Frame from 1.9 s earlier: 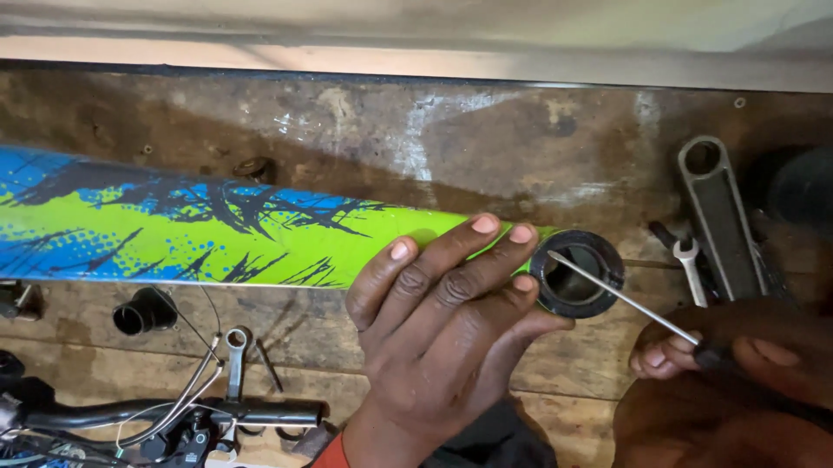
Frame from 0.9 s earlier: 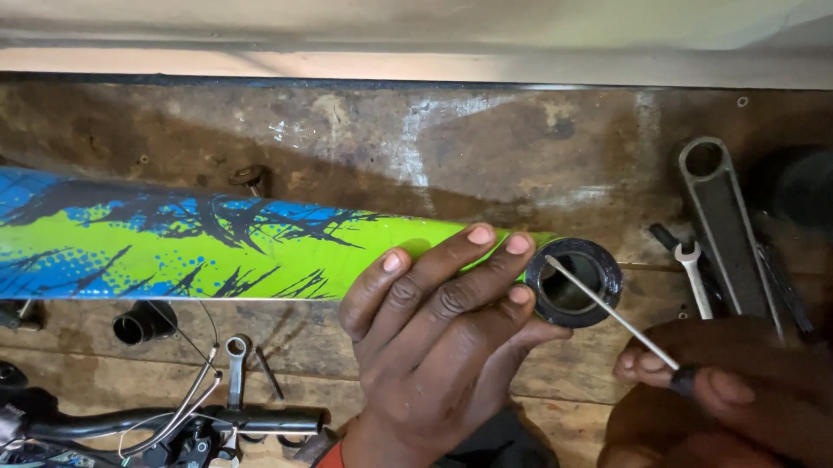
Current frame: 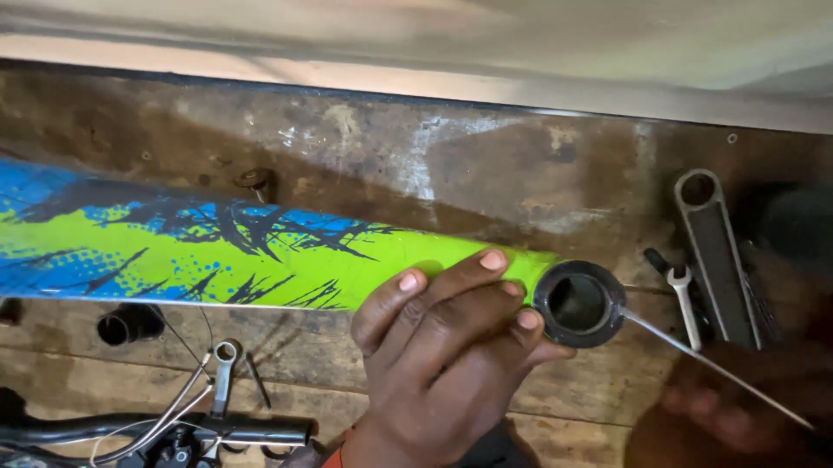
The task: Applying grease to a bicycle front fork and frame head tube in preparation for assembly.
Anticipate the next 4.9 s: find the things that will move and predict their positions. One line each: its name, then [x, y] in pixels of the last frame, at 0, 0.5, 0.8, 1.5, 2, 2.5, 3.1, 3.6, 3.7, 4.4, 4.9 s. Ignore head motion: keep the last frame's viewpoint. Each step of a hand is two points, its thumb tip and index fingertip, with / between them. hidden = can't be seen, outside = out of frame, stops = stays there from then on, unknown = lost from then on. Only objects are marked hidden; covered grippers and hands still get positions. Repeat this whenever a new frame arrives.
black-handled screwdriver: [755, 393] [746, 359] [739, 331] [712, 226] [790, 259] [663, 419] hidden hidden hidden outside [636, 406]
left hand: [567, 333]/[538, 328] [546, 328]/[543, 322] [550, 341]/[544, 342] [577, 359]/[543, 358] [572, 362]/[548, 335] [564, 369]/[534, 368] [576, 399]/[533, 356] [555, 399]/[532, 351] [559, 395]/[549, 339] [565, 377]/[566, 342] [573, 373]/[553, 311]
right hand: [747, 424]/[724, 421] [679, 300]/[648, 284] [603, 333]/[546, 305] outside unknown

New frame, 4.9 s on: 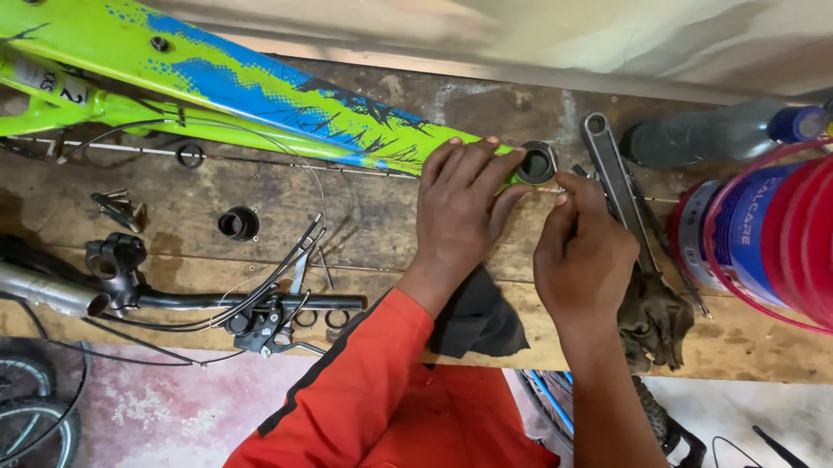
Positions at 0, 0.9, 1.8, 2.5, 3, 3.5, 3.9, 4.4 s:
black-handled screwdriver: [560, 186] [539, 182] [543, 180] [562, 179] [570, 214] [581, 258] [531, 215] [518, 207]
left hand: [533, 188]/[522, 155] [530, 187]/[519, 146] [529, 183]/[518, 149] [532, 183]/[520, 148] [528, 183]/[525, 160] [518, 176]/[520, 168] [522, 174]/[518, 174] [513, 186]/[516, 170]
right hand: [572, 202]/[554, 181] [552, 198]/[536, 188] [570, 209]/[551, 188] [605, 197]/[578, 184] [617, 203]/[634, 199] [549, 227]/[572, 231] [501, 212]/[504, 226] [494, 197]/[501, 229]

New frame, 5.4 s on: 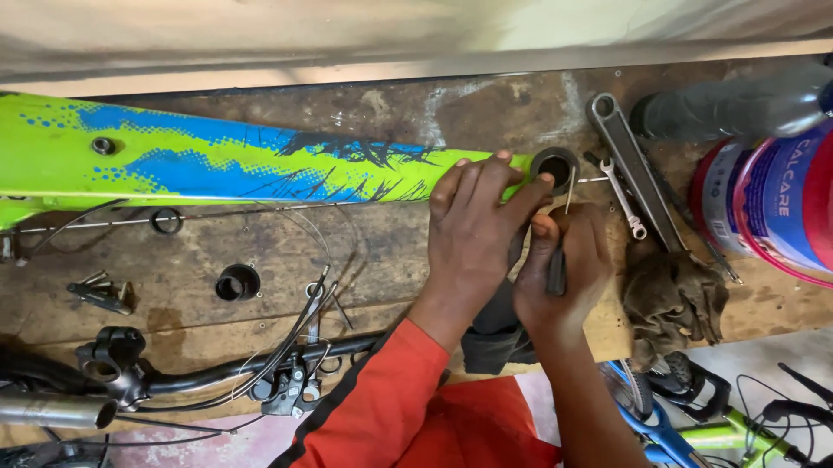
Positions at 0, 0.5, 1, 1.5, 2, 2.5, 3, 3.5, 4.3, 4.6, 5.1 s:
black-handled screwdriver: [561, 250] [569, 241] [576, 237] [598, 257] [615, 308] [627, 328] [603, 382] [690, 378] hidden hidden hidden
black cloth: [497, 335] [497, 335] [497, 335] [497, 335] [497, 335] [527, 335] [568, 283] [501, 281] [589, 285] [553, 282] [553, 282]
left hand: [546, 202]/[545, 187] [550, 204]/[553, 191] [553, 202]/[555, 175] [558, 203]/[555, 162] [577, 221]/[562, 170] [548, 306]/[503, 275] [611, 295]/[608, 285] [500, 249]/[527, 283] [637, 287]/[640, 274] outside outside/[820, 213]
right hand: [550, 211]/[542, 237] [551, 209]/[549, 238] [541, 219]/[551, 239] [562, 250]/[576, 265] [584, 314]/[598, 290] [608, 337]/[606, 323] [599, 376]/[605, 383] [654, 392]/[680, 396] [670, 360]/[683, 350] outside outside

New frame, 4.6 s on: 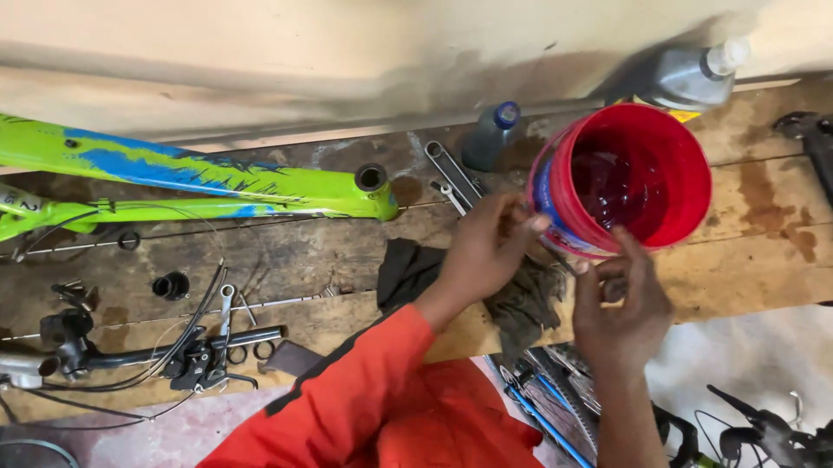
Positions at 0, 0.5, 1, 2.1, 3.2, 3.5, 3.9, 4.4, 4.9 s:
left hand: [542, 219]/[530, 212] [577, 194]/[548, 192] [571, 192]/[546, 193] [293, 241]/[279, 204] [286, 236]/[281, 197] stops
right hand: [583, 265]/[608, 239] [596, 259]/[591, 227] [616, 282]/[582, 227] [371, 214]/[380, 169] [374, 194]/[364, 179] [360, 203]/[361, 167] [368, 188]/[364, 158] [378, 211]/[371, 174] [370, 217]/[366, 180]

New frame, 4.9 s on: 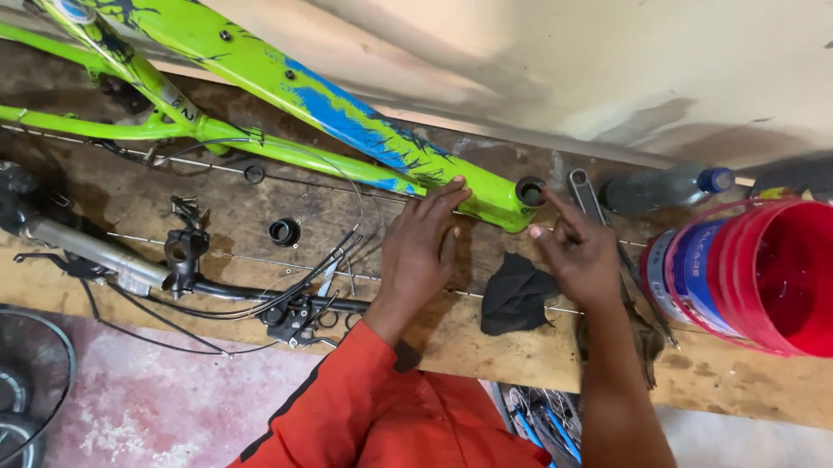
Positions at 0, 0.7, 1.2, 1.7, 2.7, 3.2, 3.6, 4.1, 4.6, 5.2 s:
black suspension fork with silver steerer tube: [16, 214] [16, 214] [16, 214] [16, 214] [16, 214] [16, 214] [16, 214] [20, 203] [47, 203] [43, 207]
left hand: [456, 233]/[474, 192] [450, 235]/[469, 193] [442, 236]/[465, 191] [400, 253]/[413, 205] [324, 348]/[315, 300] [137, 322]/[128, 275] outside outside outside/[41, 182] outside/[37, 188]
right hand: [534, 235]/[539, 197] [522, 213]/[554, 179] [500, 206]/[531, 177] [520, 206]/[533, 181] [480, 350]/[417, 292] [260, 314]/[222, 273] [140, 277]/[128, 253] outside outside outside

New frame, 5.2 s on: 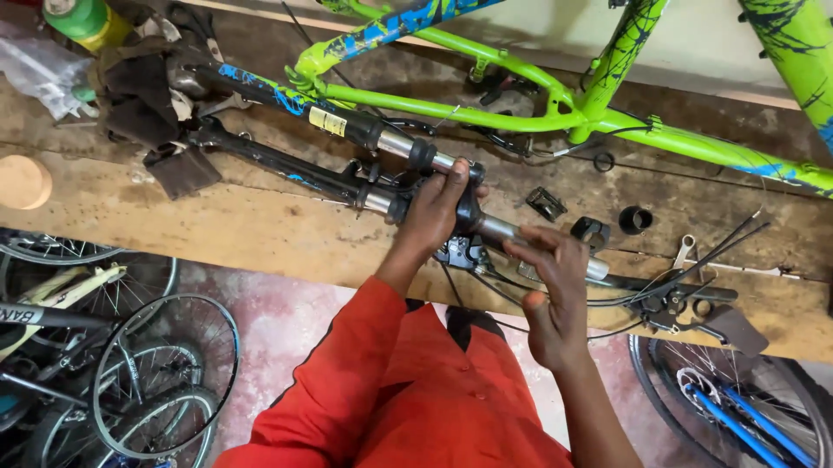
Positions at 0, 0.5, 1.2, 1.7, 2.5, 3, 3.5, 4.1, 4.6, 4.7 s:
black suspension fork with silver steerer tube: [461, 202] [462, 205] [449, 211] [468, 173] [469, 175] [464, 190] [431, 232] [419, 254] [420, 251] [426, 254]
left hand: [463, 163]/[481, 183] [463, 169]/[478, 199] [407, 165]/[450, 174] [422, 111]/[487, 125] [436, 120]/[485, 130] [435, 158]/[475, 160] [392, 198]/[440, 207] [383, 226]/[430, 237] [389, 226]/[430, 237] [392, 228]/[434, 239]
right hand: [532, 300]/[502, 244] [580, 331]/[556, 263] [497, 329]/[486, 299] [501, 294]/[501, 230] [575, 265]/[493, 212] [647, 292]/[491, 241] [496, 289]/[520, 220] [471, 255]/[476, 214] [490, 337]/[491, 296] [497, 361]/[496, 319]

